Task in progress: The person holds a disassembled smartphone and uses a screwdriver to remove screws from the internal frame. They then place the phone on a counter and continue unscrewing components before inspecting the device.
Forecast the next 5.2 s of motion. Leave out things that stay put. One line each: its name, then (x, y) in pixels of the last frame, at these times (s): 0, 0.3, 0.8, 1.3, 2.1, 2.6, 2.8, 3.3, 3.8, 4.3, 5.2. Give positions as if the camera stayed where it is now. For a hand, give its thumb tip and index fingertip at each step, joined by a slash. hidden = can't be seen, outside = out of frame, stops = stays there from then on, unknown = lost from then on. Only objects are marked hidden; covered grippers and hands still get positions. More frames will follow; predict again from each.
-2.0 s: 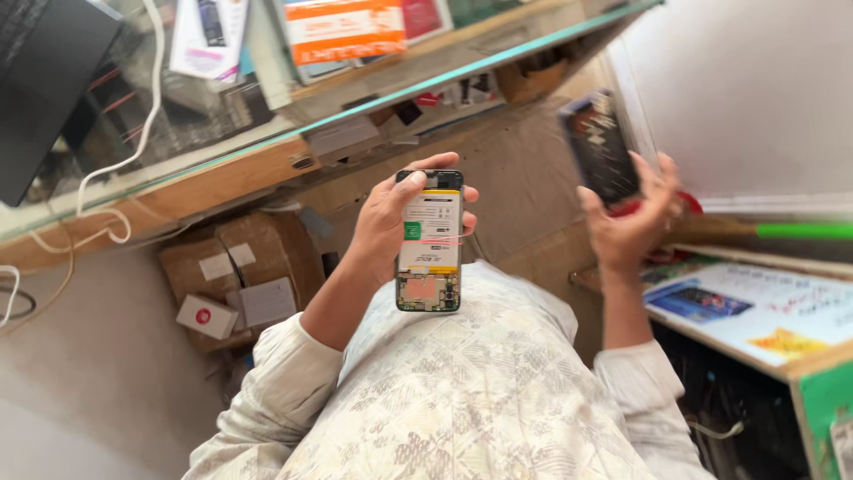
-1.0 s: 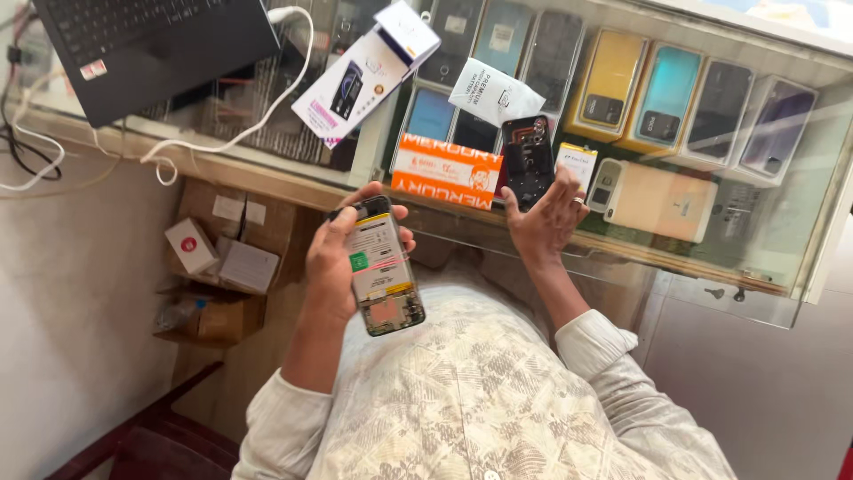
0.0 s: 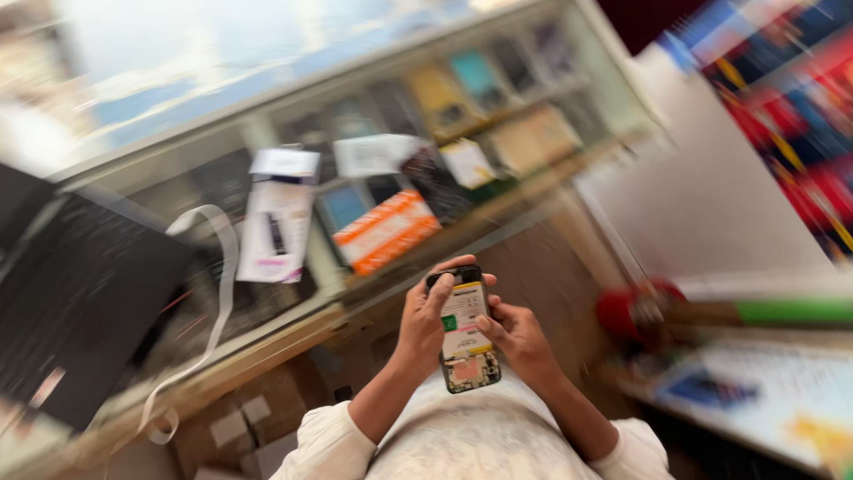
opened smartphone with exposed battery: (464, 329) (544, 383) outside outside outside outside outside outside outside (454, 450) (388, 276)
green and yellow screwdriver: hidden hidden hidden hidden outside outside outside outside outside (530, 365) (490, 197)
left hand: (448, 277)/(469, 261) (560, 328)/(578, 317) outside outside outside outside outside outside outside/(713, 454) (424, 407)/(436, 377) (408, 242)/(394, 235)
right hand: (481, 317)/(468, 317) (556, 361)/(539, 372) outside outside outside outside outside outside outside/(726, 479) (537, 380)/(530, 353) (496, 205)/(489, 191)

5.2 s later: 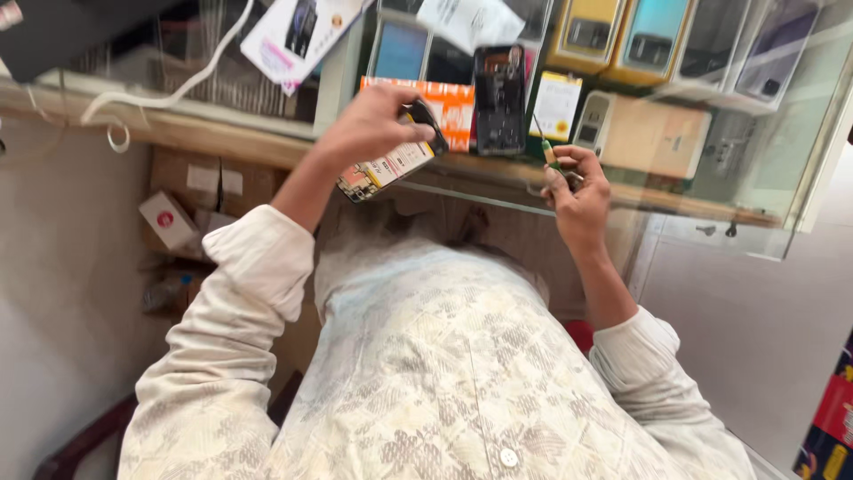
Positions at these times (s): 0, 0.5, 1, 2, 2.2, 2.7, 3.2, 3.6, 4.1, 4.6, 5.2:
opened smartphone with exposed battery: (389, 155) (416, 116) (415, 122) (414, 119) (414, 119) (414, 119) (414, 119) (418, 124) stops
green and yellow screwdriver: (550, 157) (551, 171) (525, 159) (515, 167) (514, 168) (509, 166) (522, 154) (524, 109) (505, 100) (504, 98) (492, 94)
left hand: (431, 137)/(426, 119) (458, 129)/(463, 100) (458, 137)/(464, 102) (458, 125)/(471, 130) (461, 129)/(471, 134) (459, 147)/(469, 153) (452, 138)/(465, 150) (466, 162)/(468, 123) stops
right hand: (549, 169)/(555, 151) (549, 169)/(558, 164) (522, 157)/(528, 151) (521, 166)/(516, 162) (519, 164)/(516, 161) (506, 167)/(521, 157) (521, 145)/(535, 135) (512, 101)/(528, 87) (495, 97)/(507, 83) (491, 96)/(503, 82) (480, 99)/(490, 86)

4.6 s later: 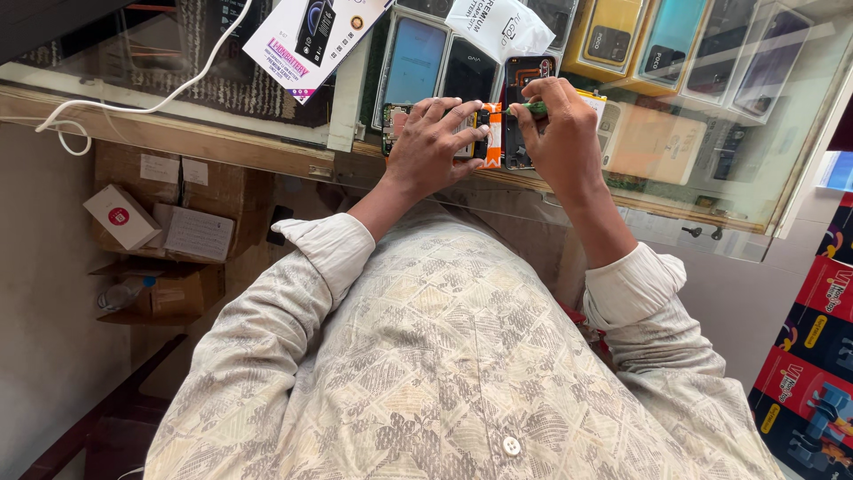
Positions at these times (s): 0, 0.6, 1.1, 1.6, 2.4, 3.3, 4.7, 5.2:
green and yellow screwdriver: (528, 109) (516, 105) hidden hidden hidden hidden (583, 139) (540, 147)
left hand: (480, 164)/(484, 132) (479, 165)/(483, 132) (479, 163)/(483, 130) (477, 160)/(483, 126) (477, 157)/(482, 122) (476, 157)/(479, 125) (468, 169)/(479, 112) (471, 166)/(474, 98)
right hand: (514, 106)/(528, 94) (503, 110)/(515, 98) (498, 107)/(512, 91) (488, 101)/(506, 91) (487, 100)/(508, 85) (496, 102)/(511, 92) (569, 133)/(580, 126) (534, 144)/(540, 135)

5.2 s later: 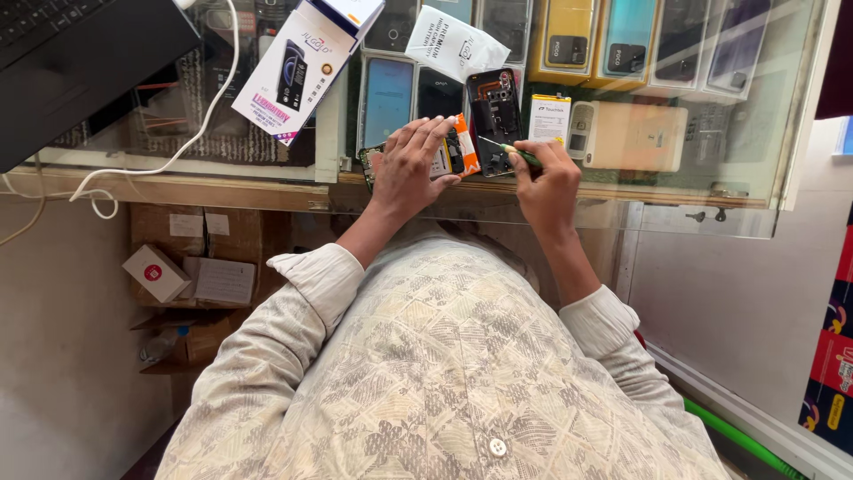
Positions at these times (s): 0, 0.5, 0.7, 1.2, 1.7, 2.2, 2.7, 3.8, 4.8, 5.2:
green and yellow screwdriver: (518, 155) (515, 167) (516, 168) (508, 177) (504, 182) (502, 155) (487, 141) hidden hidden hidden
left hand: (458, 183)/(449, 120) (445, 138)/(470, 147) (445, 139)/(470, 151) (451, 156)/(462, 160) (446, 167)/(460, 176) (442, 170)/(442, 153) (462, 186)/(465, 142) (464, 183)/(452, 125) (465, 182)/(454, 129) (464, 183)/(456, 133)
right hand: (512, 153)/(517, 144) (523, 159)/(516, 167) (526, 158)/(515, 172) (514, 168)/(513, 174) (498, 177)/(505, 170) (484, 150)/(496, 146) (472, 142)/(484, 136) (466, 145)/(470, 131) (464, 132)/(476, 126) (462, 140)/(471, 131)

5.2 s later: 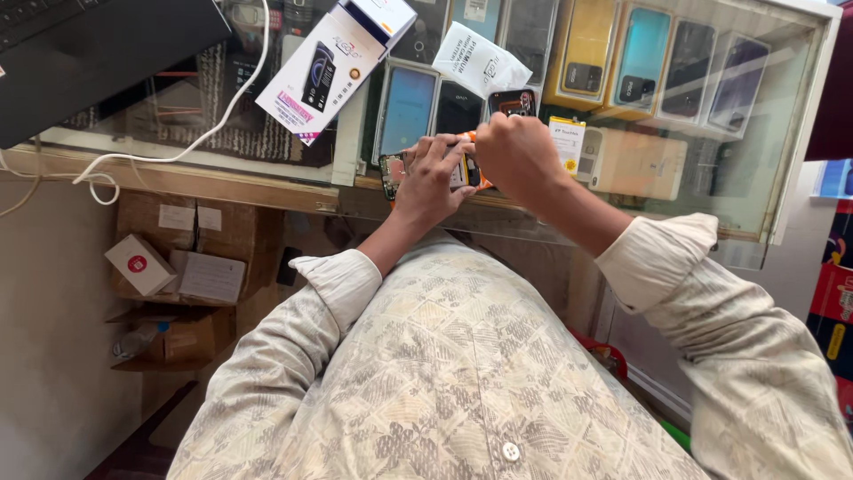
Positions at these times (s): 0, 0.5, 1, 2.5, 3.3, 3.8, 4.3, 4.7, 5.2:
green and yellow screwdriver: hidden hidden hidden (549, 181) (549, 187) (541, 191) stops
left hand: (472, 195)/(469, 146) (472, 194)/(467, 144) (473, 194)/(468, 138) (465, 173)/(462, 135) (469, 162)/(466, 125) (478, 156)/(498, 165) (481, 160)/(495, 162) (486, 165)/(498, 168) (456, 175)/(454, 171)
right hand: (476, 154)/(485, 146) (477, 154)/(486, 145) (482, 161)/(487, 147) (546, 181)/(553, 173) (551, 184)/(550, 179) (548, 187)/(540, 183) (545, 188)/(545, 181) (539, 194)/(548, 186) (532, 191)/(541, 186)

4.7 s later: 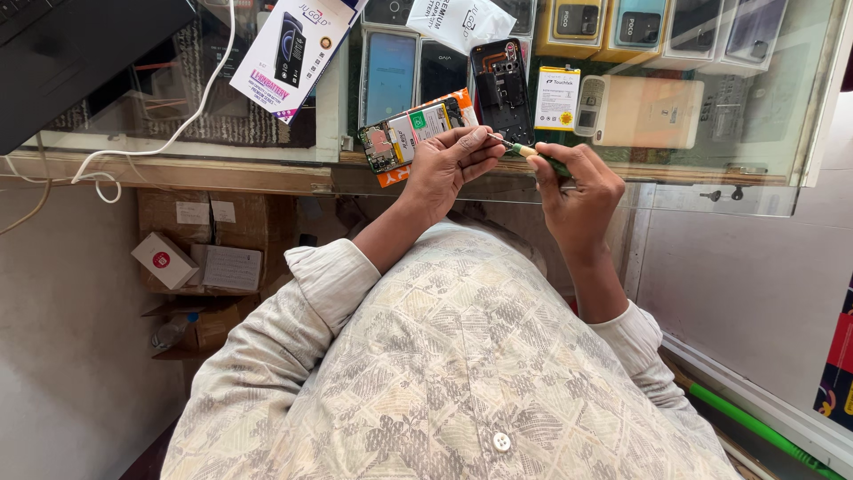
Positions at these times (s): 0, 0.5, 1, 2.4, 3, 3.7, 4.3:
green and yellow screwdriver: (536, 157) (530, 154) (500, 140) hidden hidden hidden hidden
left hand: (476, 129)/(490, 131) (447, 142)/(445, 138) (467, 189)/(480, 132) (456, 156)/(463, 115) stops
right hand: (532, 154)/(540, 144) (524, 151)/(534, 145) (485, 142)/(497, 135) (475, 151)/(484, 129) (478, 136)/(486, 127) (476, 140)/(488, 130) (486, 146)/(481, 128)

